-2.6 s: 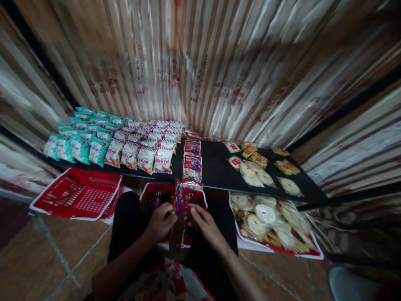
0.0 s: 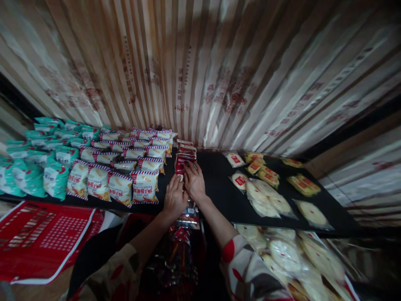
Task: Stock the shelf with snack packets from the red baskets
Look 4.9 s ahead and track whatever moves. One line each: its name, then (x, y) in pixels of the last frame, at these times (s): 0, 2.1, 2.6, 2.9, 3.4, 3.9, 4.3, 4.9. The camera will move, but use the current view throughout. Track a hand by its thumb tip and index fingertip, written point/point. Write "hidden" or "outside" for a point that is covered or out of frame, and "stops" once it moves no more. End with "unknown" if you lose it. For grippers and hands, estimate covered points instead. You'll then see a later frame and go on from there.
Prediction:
red and silver foil snack packet: (185, 170) (185, 178) stops
red and silver foil snack packet: hidden hidden outside (144, 270) (169, 261) (187, 238) (191, 179) (188, 148)
left hand: (183, 191)/(186, 182) (156, 258)/(159, 261) (152, 277)/(151, 280) (148, 289)/(151, 275) (160, 280)/(163, 256) (176, 250)/(181, 229) (189, 190)/(191, 179) (187, 154)/(187, 153)
right hand: (186, 174)/(184, 166) (167, 277)/(161, 266) outside outside/(151, 275) outside/(163, 267) (193, 246)/(188, 241) (200, 183)/(200, 181) (194, 153)/(195, 150)

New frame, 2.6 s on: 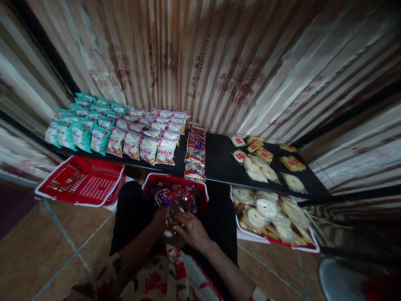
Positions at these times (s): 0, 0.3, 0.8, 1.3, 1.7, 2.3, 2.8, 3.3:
red and silver foil snack packet: (174, 217) (170, 197) (189, 189) (200, 180) (203, 148) (201, 127) stops
left hand: (172, 207)/(171, 209) (175, 204)/(174, 201) (183, 200)/(183, 190) (193, 186)/(195, 177) (202, 154)/(203, 148) (200, 131)/(200, 131) (198, 133)/(196, 129) (198, 135)/(196, 129)
right hand: (176, 226)/(173, 219) (176, 213)/(175, 200) (188, 201)/(185, 192) (206, 181)/(201, 182) (210, 150)/(209, 151) (206, 131)/(206, 130) (203, 129)/(203, 126) (197, 130)/(196, 125)

